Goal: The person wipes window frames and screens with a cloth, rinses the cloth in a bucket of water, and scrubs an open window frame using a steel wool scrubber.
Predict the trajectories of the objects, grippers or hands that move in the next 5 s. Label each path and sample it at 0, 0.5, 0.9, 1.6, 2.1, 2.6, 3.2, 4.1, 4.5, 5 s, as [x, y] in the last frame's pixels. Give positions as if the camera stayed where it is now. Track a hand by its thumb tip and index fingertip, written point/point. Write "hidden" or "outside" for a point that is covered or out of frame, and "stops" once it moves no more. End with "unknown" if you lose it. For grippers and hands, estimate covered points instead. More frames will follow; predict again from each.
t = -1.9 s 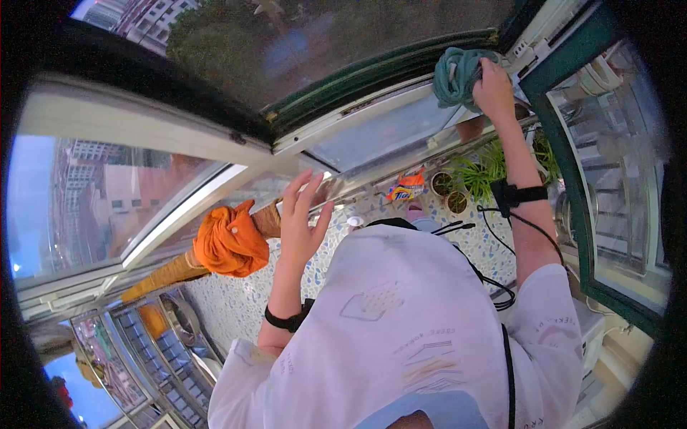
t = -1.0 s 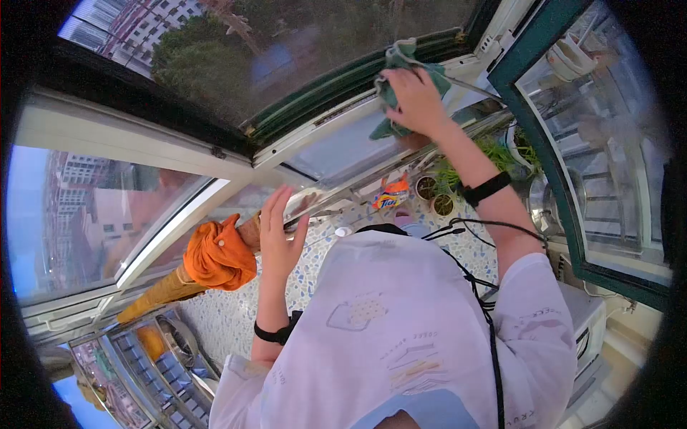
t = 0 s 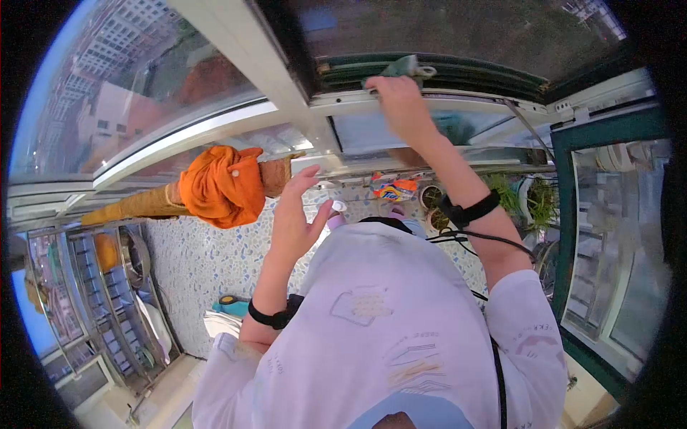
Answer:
green cleaning cloth: [406, 71] [361, 80] [344, 86] [341, 93] [396, 103] [498, 119] [498, 129] [514, 121] [506, 124] [508, 116]
left hand: [330, 200]/[315, 177] [311, 206]/[297, 185] unknown
right hand: [382, 95]/[371, 83] [345, 94]/[333, 86] [321, 90]/[319, 80] [326, 97]/[323, 91] [403, 100]/[411, 76] [519, 89]/[525, 91] [528, 109]/[530, 111] [535, 104]/[547, 97] [535, 100]/[548, 96] [513, 105]/[522, 94]

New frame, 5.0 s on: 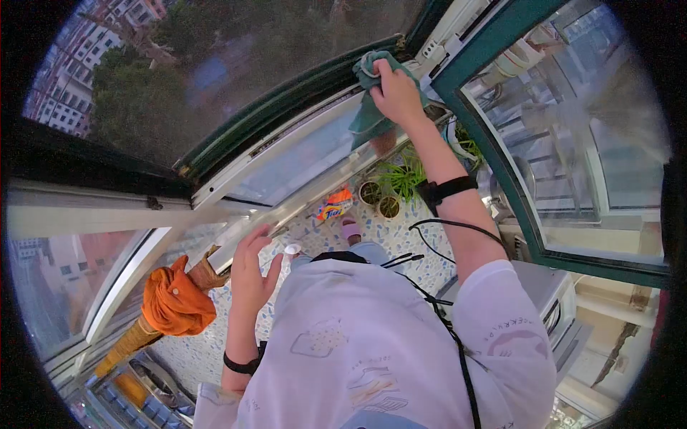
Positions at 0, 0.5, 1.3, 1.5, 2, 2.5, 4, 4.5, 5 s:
green cleaning cloth: [374, 99] [369, 97] [372, 108] [374, 107] [369, 114] [362, 118] [256, 216] [236, 154] [193, 199]
right hand: [372, 85]/[376, 68] [366, 65]/[384, 63] [384, 62]/[419, 41] [384, 57]/[418, 37] [367, 66]/[383, 46] [364, 78]/[368, 55] [253, 219]/[237, 180] [251, 140]/[240, 123] [206, 194]/[187, 170]

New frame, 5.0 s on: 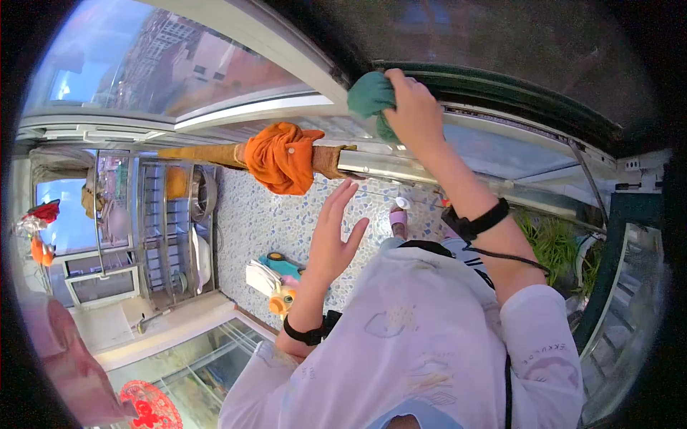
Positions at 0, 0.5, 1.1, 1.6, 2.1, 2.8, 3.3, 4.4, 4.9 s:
green cleaning cloth: [372, 99] [381, 169] [399, 192] [411, 133] [303, 112] [301, 119] [316, 127] [275, 153] [284, 147]
left hand: [365, 218]/[355, 182] [384, 183]/[360, 149] [409, 165]/[410, 143] [297, 134]/[300, 134] [217, 124]/[221, 108] [258, 134]/[255, 113] [293, 150]/[288, 126] [256, 155]/[258, 131] [275, 154]/[280, 133]
right hand: [386, 105]/[385, 73] [385, 160]/[377, 157] [406, 238]/[392, 202] [471, 152]/[474, 120] [457, 121]/[460, 87] [361, 105]/[368, 59] [375, 111]/[370, 71] [362, 98]/[366, 74] [362, 102]/[367, 72]

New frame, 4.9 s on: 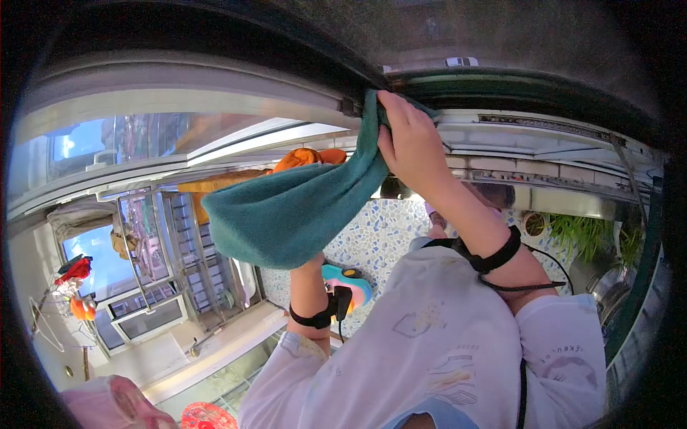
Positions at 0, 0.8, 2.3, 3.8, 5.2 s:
green cleaning cloth: [306, 204] [288, 198] hidden hidden [255, 101]
left hand: [298, 213]/[297, 183] [288, 227]/[294, 201] unknown
right hand: [383, 128]/[382, 91] [337, 75]/[326, 58] unknown

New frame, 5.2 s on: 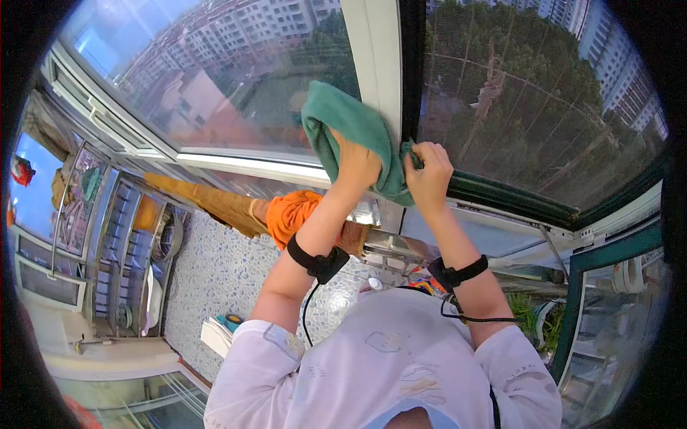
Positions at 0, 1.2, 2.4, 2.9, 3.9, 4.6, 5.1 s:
green cleaning cloth: [354, 131] [372, 176] [447, 247] [438, 132] hidden hidden hidden
left hand: [379, 139]/[377, 122] [386, 190]/[383, 175] [440, 269]/[450, 250] [422, 243]/[427, 222] unknown
right hand: [405, 153]/[414, 151] [410, 158]/[414, 153] [459, 228]/[442, 222] [433, 139]/[449, 98] unknown

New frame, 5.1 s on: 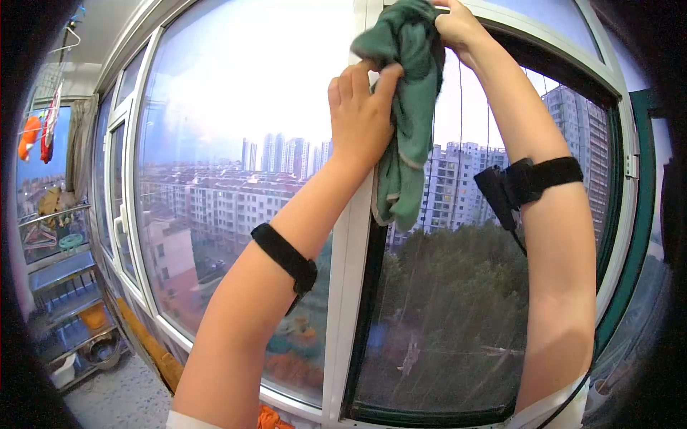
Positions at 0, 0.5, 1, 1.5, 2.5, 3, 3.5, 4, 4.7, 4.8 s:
green cleaning cloth: [410, 102] [418, 124] [414, 124] [417, 147] [428, 142] [417, 153] [406, 223] [411, 182] [427, 104] [421, 76]
left hand: [380, 96]/[393, 64] [396, 114]/[400, 111] [391, 122]/[403, 108] [399, 146]/[412, 136] [401, 146]/[416, 136] [403, 143]/[417, 133] [424, 193]/[438, 187] [391, 121]/[405, 94] [406, 106]/[397, 80] [413, 113]/[407, 88]
right hand: [421, 21]/[412, 17] [423, 11]/[414, 9] [398, 27]/[396, 13] [404, 43]/[396, 34] [419, 30]/[425, 14] [405, 21]/[416, 21] [397, 107]/[407, 102] [419, 91]/[421, 84] [427, 63]/[409, 50] [422, 34]/[399, 16]

